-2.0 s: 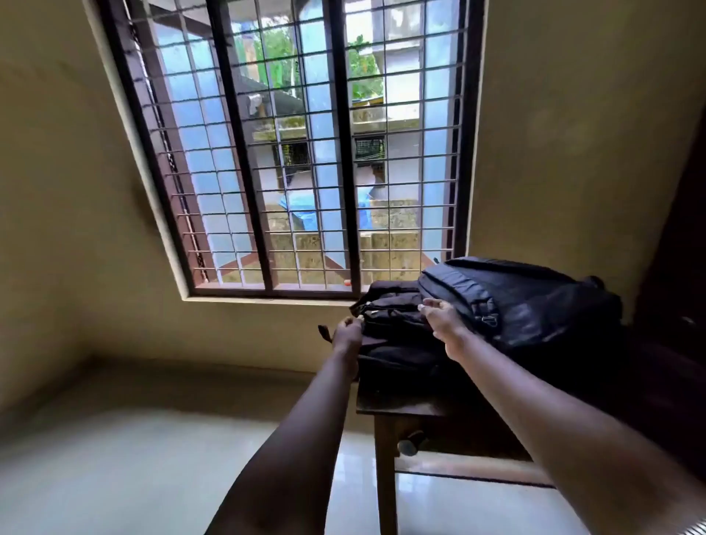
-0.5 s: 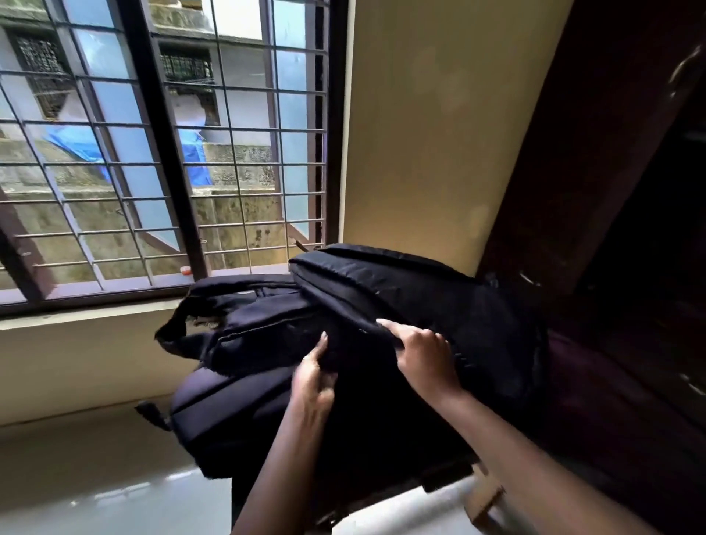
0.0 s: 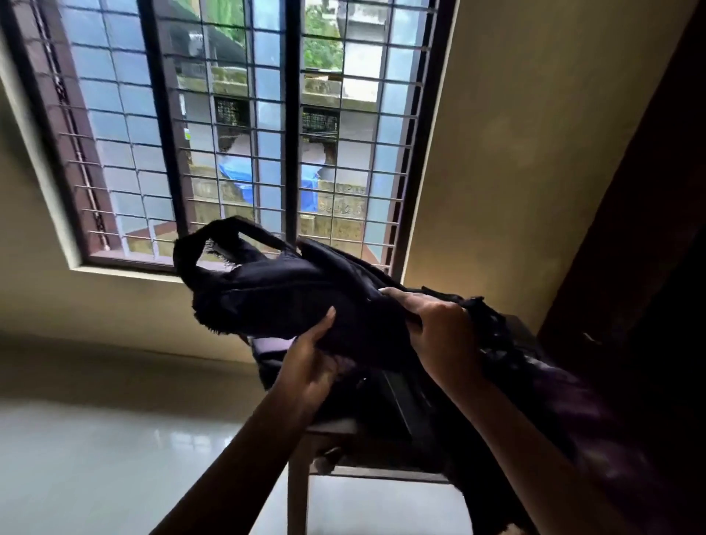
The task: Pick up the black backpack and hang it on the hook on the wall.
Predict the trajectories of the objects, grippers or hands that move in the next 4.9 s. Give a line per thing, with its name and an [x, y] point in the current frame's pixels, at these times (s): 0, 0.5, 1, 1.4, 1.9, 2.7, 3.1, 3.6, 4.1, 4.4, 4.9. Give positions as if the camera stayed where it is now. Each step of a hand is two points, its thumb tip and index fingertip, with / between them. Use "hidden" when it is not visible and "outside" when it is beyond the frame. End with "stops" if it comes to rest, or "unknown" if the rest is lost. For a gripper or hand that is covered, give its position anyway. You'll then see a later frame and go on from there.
black "Good Friends" backpack: [309, 314] outside hidden outside outside outside outside outside outside outside outside
black backpack with green zipper: [414, 331] outside hidden outside outside outside outside outside stops
left hand: [340, 311]/[353, 310] outside/[1, 477] outside outside outside outside outside outside outside outside outside
right hand: [395, 309]/[380, 284] [86, 484]/[44, 453] outside outside outside outside outside outside outside outside outside

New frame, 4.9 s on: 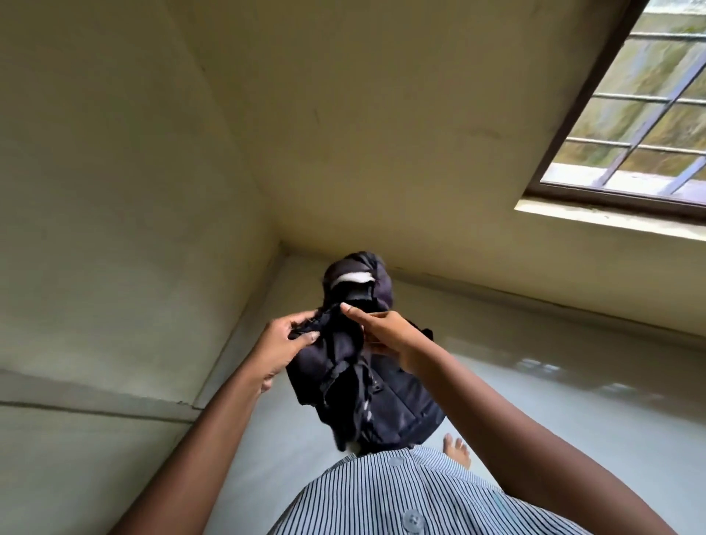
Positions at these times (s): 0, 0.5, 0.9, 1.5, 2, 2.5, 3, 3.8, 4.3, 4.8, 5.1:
black "Good Friends" backpack: [342, 359] [342, 384] [372, 350] [398, 179] outside outside outside outside outside outside outside
left hand: [314, 337]/[318, 313] [318, 330]/[328, 293] [342, 229]/[342, 241] outside outside unknown
right hand: [338, 311]/[350, 322] [324, 317]/[325, 319] [377, 237]/[387, 249] outside outside unknown

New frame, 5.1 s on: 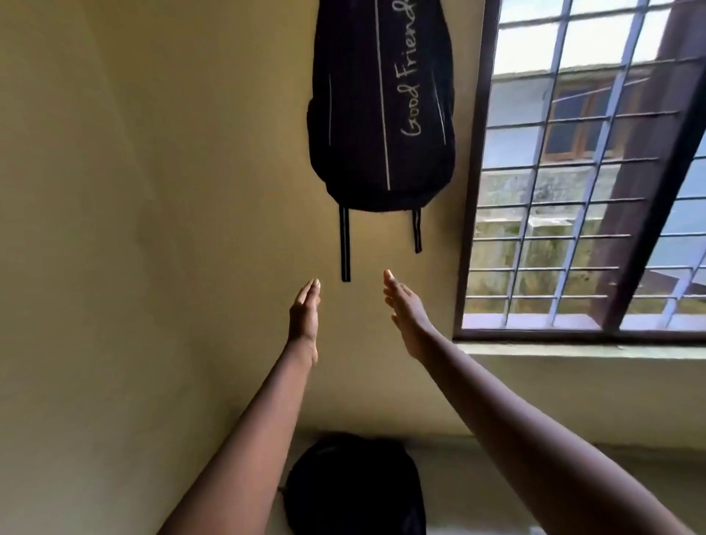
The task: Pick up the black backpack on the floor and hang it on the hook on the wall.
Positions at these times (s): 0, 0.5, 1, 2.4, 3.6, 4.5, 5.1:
black backpack with green zipper: [355, 488] [355, 488] [355, 488] [259, 520] [231, 522] outside [265, 482]
left hand: [317, 284]/[315, 279] [300, 423]/[300, 421] outside [247, 524]/[241, 522] [205, 456]/[204, 459] [210, 483]/[241, 441] [250, 386]/[252, 383]
right hand: [383, 277]/[380, 284] [346, 404]/[350, 411] outside/[323, 523] [281, 515]/[278, 509] [203, 477]/[221, 505] [224, 477]/[231, 486] [258, 376]/[263, 384]

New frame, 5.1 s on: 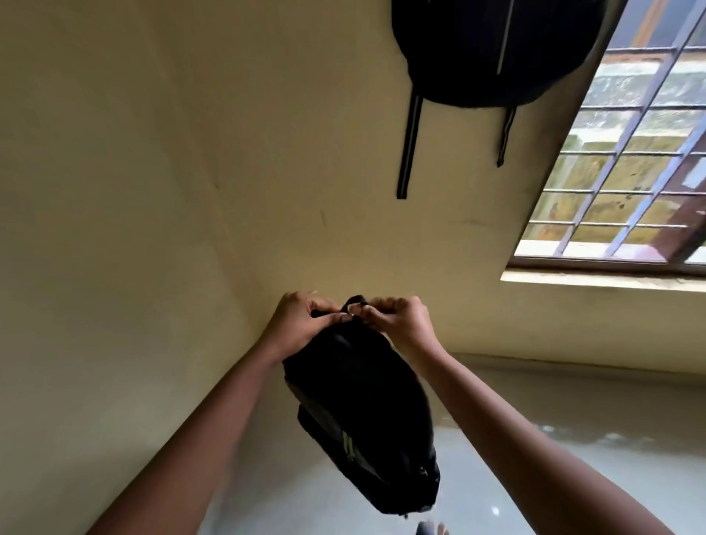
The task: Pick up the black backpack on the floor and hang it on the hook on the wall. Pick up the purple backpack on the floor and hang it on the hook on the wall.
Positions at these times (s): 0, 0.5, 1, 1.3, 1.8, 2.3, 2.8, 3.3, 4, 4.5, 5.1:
black backpack with green zipper: [366, 408] [346, 309] [367, 49] outside outside outside outside outside outside outside hidden
left hand: [347, 313]/[344, 309] [333, 167]/[326, 165] outside outside outside outside outside outside outside outside unknown
right hand: [354, 303]/[358, 311] [340, 167]/[340, 166] outside outside outside outside outside outside outside outside unknown

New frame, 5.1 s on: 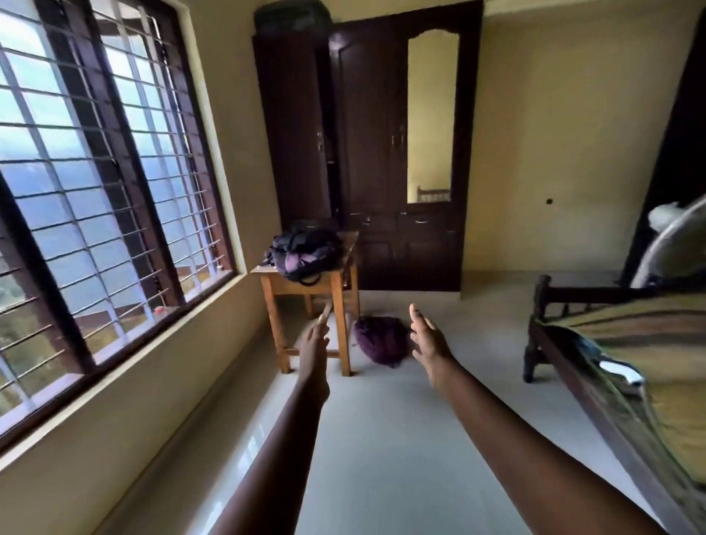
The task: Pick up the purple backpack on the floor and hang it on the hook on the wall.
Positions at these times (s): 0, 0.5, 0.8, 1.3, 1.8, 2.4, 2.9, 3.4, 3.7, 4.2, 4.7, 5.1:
purple backpack: [382, 339] [382, 339] [382, 339] [382, 339] [382, 339] [382, 339] [383, 336] [402, 322] [422, 293] [425, 264] [386, 261] [357, 258]
left hand: [324, 318]/[329, 319] [367, 277]/[367, 283] [377, 269]/[378, 272] [390, 269]/[389, 275] [390, 272]/[389, 278] [395, 327]/[394, 331] [393, 353]/[391, 356] [397, 307]/[400, 312] [412, 273]/[413, 280] [410, 249]/[412, 250] [365, 245]/[366, 244] [340, 252]/[340, 247]
right hand: [411, 306]/[408, 311] [417, 271]/[416, 280] [417, 259]/[416, 268] [412, 257]/[412, 262] [402, 261]/[400, 265] [403, 323]/[397, 327] [390, 355]/[386, 358] [406, 308]/[401, 313] [418, 271]/[414, 274] [412, 247]/[408, 251] [350, 236]/[347, 238] [325, 260]/[305, 258]

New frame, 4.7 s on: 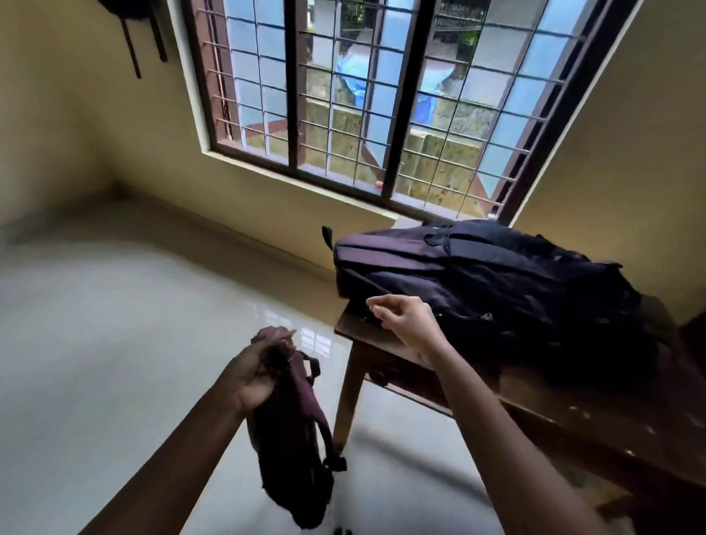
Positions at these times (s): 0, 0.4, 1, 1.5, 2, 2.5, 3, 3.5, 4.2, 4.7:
purple backpack: [290, 436] [312, 339] [274, 331] [203, 302] [250, 294] [246, 310] [68, 278] outside outside outside
black backpack with grey-mauve straps: [496, 298] [496, 298] [454, 276] [383, 269] [391, 277] [367, 265] [156, 256] [67, 240] [41, 183] [49, 176]
left hand: [287, 326]/[292, 327] [291, 270]/[303, 265] [245, 257]/[255, 256] [208, 212]/[223, 228] [260, 219]/[257, 226] [232, 201]/[232, 206] [88, 174]/[92, 187] outside outside outside
right hand: [374, 304]/[368, 298] [339, 275]/[359, 245] [344, 226]/[336, 219] [260, 215]/[251, 210] [256, 227]/[255, 217] [240, 210]/[235, 192] [111, 195]/[94, 181] [58, 180]/[41, 172] [23, 142]/[6, 140] [23, 121]/[26, 126]

